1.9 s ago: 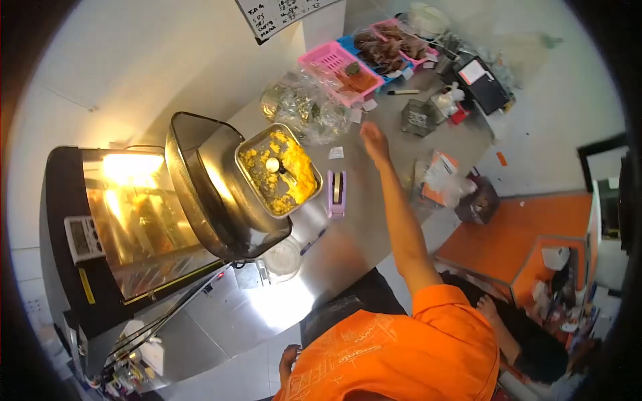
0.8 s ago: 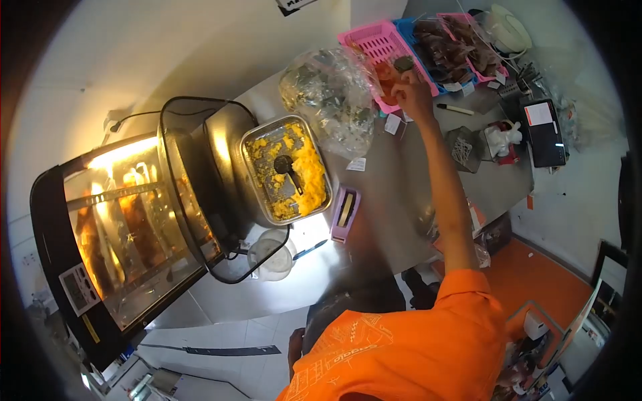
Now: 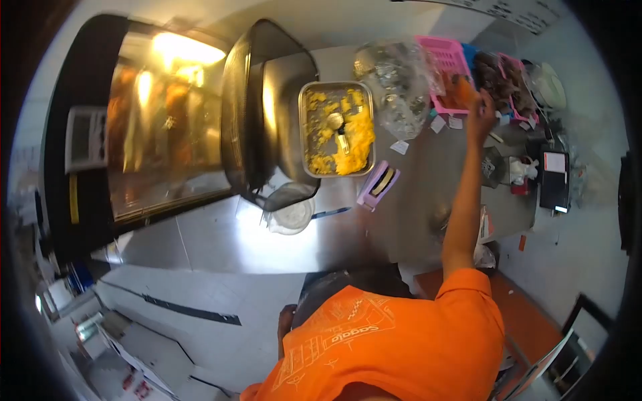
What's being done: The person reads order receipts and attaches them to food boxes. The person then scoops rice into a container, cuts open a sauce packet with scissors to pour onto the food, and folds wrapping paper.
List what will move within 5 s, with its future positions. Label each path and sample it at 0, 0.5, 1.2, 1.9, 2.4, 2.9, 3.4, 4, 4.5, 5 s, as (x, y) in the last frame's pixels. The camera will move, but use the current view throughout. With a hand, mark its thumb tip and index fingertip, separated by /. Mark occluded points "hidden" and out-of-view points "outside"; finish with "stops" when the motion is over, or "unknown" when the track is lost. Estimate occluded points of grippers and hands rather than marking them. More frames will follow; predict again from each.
orange sauce packet: (463, 93) (293, 268) (177, 315) (137, 328) (117, 302) (106, 284) (99, 259) (96, 261) (97, 261) (100, 256)
pink-handled scissors: hidden hidden hidden hidden (133, 225) (145, 231) (121, 258) (103, 261) (102, 261) (102, 256)
left hand: (295, 307)/(297, 303) (257, 300)/(257, 298) (186, 343)/(185, 343) (139, 327)/(140, 323) (116, 303)/(116, 299) (105, 284)/(105, 281) (97, 258)/(99, 255) (94, 260)/(96, 257) (95, 261)/(98, 259) (97, 256)/(100, 253)
right hand: (474, 93)/(476, 89) (285, 262)/(290, 258) (184, 342)/(183, 340) (131, 326)/(130, 325) (129, 229)/(130, 222) (141, 235)/(148, 235) (120, 263)/(123, 264) (102, 266)/(104, 267) (103, 268)/(104, 268) (102, 261)/(103, 262)

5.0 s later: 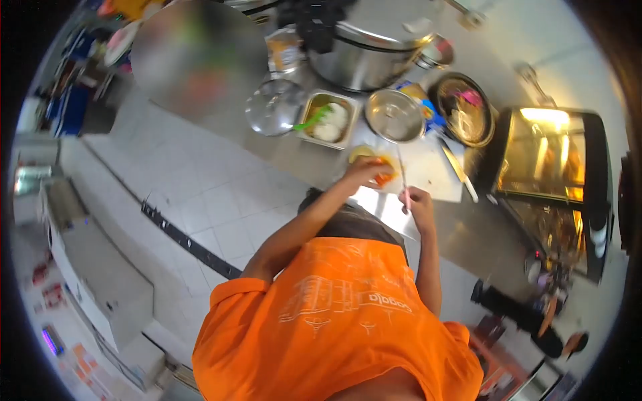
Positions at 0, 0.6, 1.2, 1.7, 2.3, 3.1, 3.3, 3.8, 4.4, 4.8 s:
orange sauce packet: (382, 170) (390, 162) (366, 156) (346, 126) (333, 123) (336, 124) stops
left hand: (392, 169)/(390, 167) (398, 162)/(398, 160) (367, 134)/(362, 131) (337, 134)/(333, 125) (325, 127)/(326, 130) stops
right hand: (401, 194)/(402, 198) (414, 185)/(424, 188) (360, 159)/(365, 140) (345, 135)/(345, 128) (330, 125)/(331, 126) (336, 118)/(336, 126) (345, 118)/(343, 124) (335, 119)/(337, 127) (344, 112)/(346, 118) (338, 118)/(340, 123)

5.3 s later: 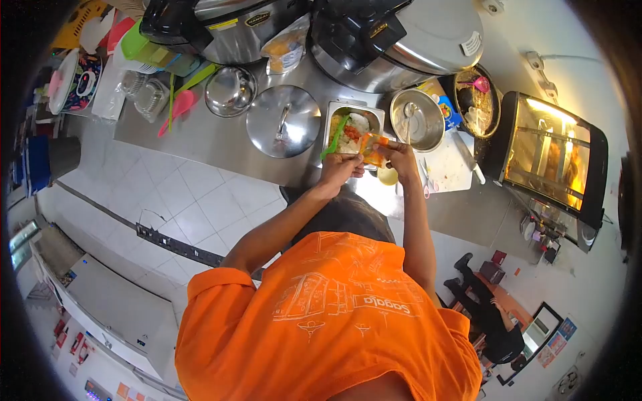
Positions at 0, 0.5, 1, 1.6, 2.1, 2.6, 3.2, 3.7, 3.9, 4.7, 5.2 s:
orange sauce packet: (373, 149) (372, 149) (370, 149) (413, 137) (470, 120) (479, 119) stops
left hand: (361, 152)/(364, 158) (360, 152)/(363, 157) (359, 153)/(361, 158) (373, 160)/(369, 158) (340, 191)/(339, 193) (325, 249)/(323, 247) (294, 245)/(297, 241) (167, 206)/(175, 200) (157, 187)/(165, 181) (109, 148)/(111, 143) (97, 126)/(97, 123)
right hand: (377, 142)/(376, 142) (375, 139)/(372, 138) (368, 146)/(366, 147) (421, 142)/(419, 139) (478, 121)/(479, 114) (437, 226)/(432, 231) (405, 222)/(402, 222) (261, 172)/(264, 170) (115, 155)/(115, 150) (104, 116)/(106, 110) (98, 111)/(101, 108)

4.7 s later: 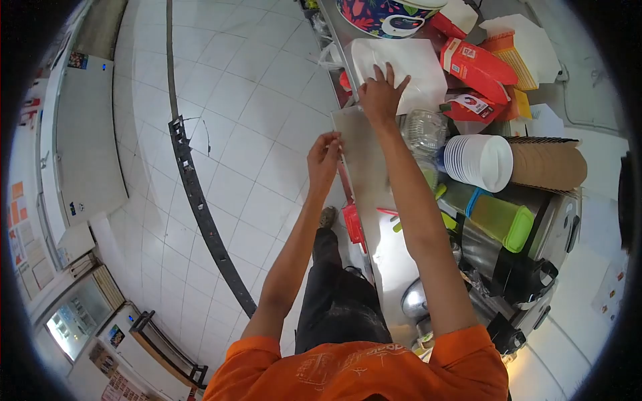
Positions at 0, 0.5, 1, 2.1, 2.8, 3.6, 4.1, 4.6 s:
white wrapping paper sheet: (399, 73) (400, 75) (344, 83) (270, 148) (282, 169) (354, 276) (415, 356) (399, 381)
white wrapping paper sheet: hidden hidden (406, 73) (401, 72) (361, 82) (365, 283) (422, 360) (406, 389)
left hand: (337, 139)/(341, 132) (361, 92)/(359, 86) (293, 119)/(320, 105) (228, 174)/(239, 154) (238, 182)/(254, 167) (356, 306)/(356, 274) (412, 359)/(414, 351) (409, 378)/(411, 372)
right hand: (363, 84)/(370, 81) (381, 82)/(383, 84) (321, 134)/(324, 127) (368, 78)/(372, 76) (326, 109)/(325, 102) (384, 307)/(394, 297) (423, 371)/(427, 364) (410, 391)/(410, 386)

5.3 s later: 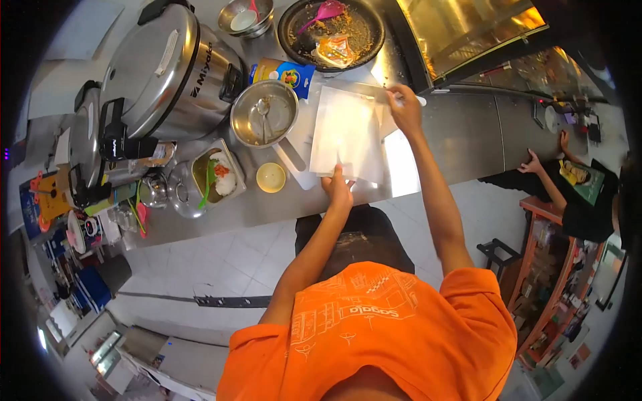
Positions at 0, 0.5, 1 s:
white wrapping paper sheet: (343, 132) (341, 110) (346, 119)
white wrapping paper sheet: (365, 130) (371, 123) (370, 145)
left hand: (339, 162)/(331, 159) (333, 124)/(325, 120) (340, 145)/(327, 139)
right hand: (389, 91)/(392, 89) (353, 159)/(356, 141) (338, 168)/(339, 151)

